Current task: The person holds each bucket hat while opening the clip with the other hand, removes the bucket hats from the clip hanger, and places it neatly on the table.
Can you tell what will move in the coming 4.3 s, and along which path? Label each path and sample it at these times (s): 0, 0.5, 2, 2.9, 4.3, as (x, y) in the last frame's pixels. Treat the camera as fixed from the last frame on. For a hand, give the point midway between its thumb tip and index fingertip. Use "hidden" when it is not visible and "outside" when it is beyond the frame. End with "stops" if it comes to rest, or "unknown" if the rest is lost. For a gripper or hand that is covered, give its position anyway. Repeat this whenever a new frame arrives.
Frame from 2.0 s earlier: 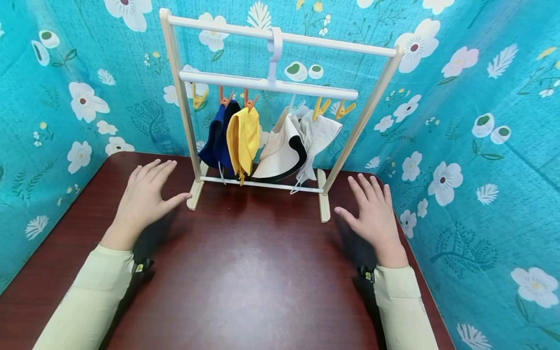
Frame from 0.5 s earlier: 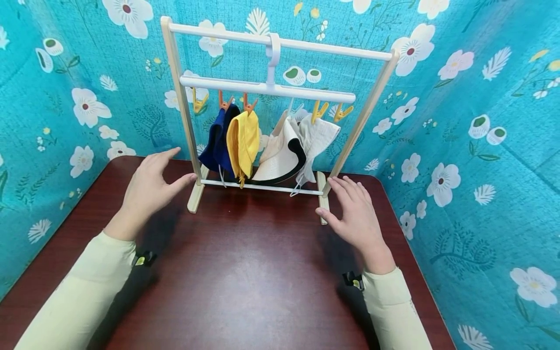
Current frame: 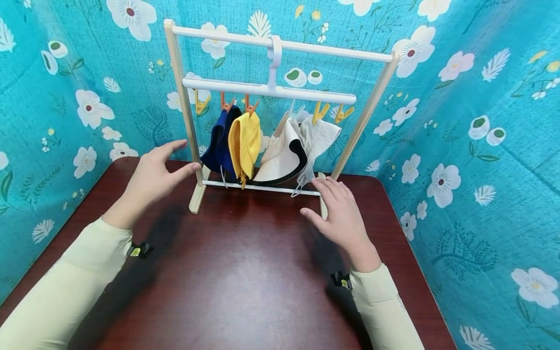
left hand: (196, 152) (197, 133) (221, 102) (231, 95) (237, 100)
right hand: (311, 196) (298, 198) (271, 199) (258, 201) (227, 180)

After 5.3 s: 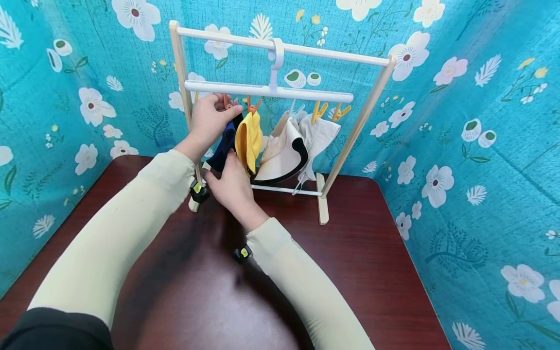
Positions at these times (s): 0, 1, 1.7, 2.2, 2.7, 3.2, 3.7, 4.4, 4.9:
right hand: (223, 157) (228, 146) (232, 162) (230, 156) (233, 164) (235, 164) (237, 165) stops

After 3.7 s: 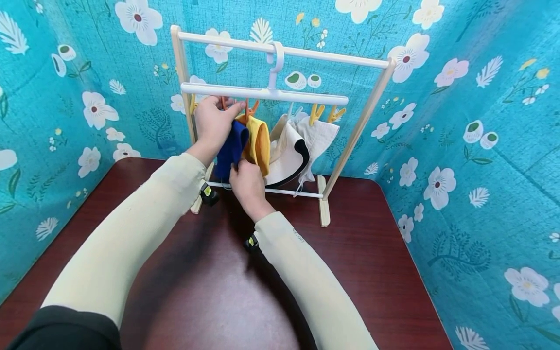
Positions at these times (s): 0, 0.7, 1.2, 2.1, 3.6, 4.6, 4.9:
blue bucket hat: (231, 150) (232, 150) (232, 151) (235, 154) (235, 155) (235, 159) (236, 161)
right hand: (238, 167) (240, 168) (241, 168) (244, 172) (246, 179) (247, 182) (249, 184)

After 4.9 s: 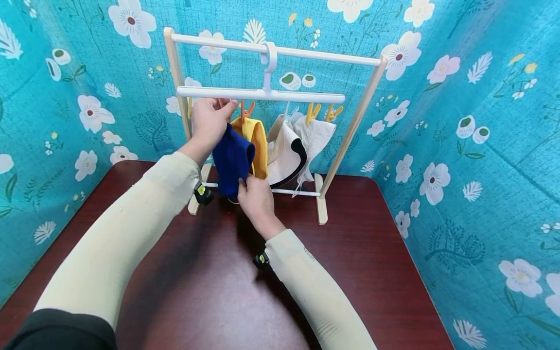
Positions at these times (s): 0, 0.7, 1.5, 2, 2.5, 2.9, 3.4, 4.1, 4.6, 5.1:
blue bucket hat: (232, 161) (229, 164) (229, 165) (228, 164) (226, 164) (222, 166) stops
left hand: (238, 106) (238, 106) (239, 102) (231, 103) (221, 110) (214, 121) (199, 127) (189, 149) (190, 170) (193, 179)

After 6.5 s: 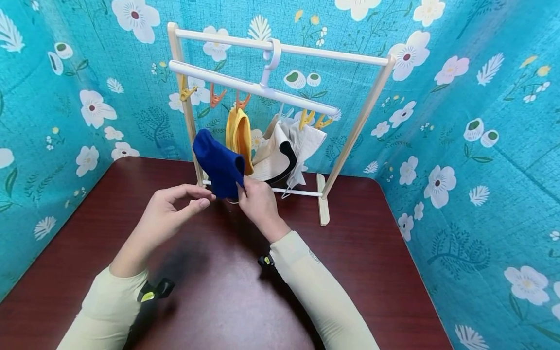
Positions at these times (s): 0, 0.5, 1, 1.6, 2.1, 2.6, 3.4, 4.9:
blue bucket hat: (218, 164) (214, 164) (209, 167) (208, 171) (205, 175) (197, 183) (193, 201) (190, 221)
left hand: (213, 200) (216, 202) (206, 200) (201, 198) (195, 195) (187, 192) (184, 191) (189, 192)
right hand: (244, 186) (243, 183) (239, 180) (237, 183) (235, 187) (230, 192) (223, 199) (222, 217)

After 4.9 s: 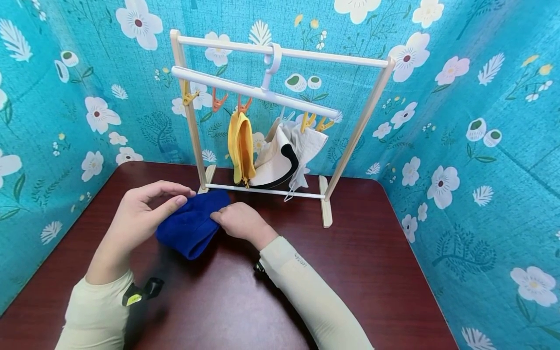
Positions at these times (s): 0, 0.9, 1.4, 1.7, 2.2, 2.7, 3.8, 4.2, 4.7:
blue bucket hat: (193, 224) (191, 232) (191, 236) (192, 238) stops
right hand: (224, 220) (224, 232) (224, 236) (226, 238) (225, 242) (226, 245) (235, 231) (241, 223) (250, 216)

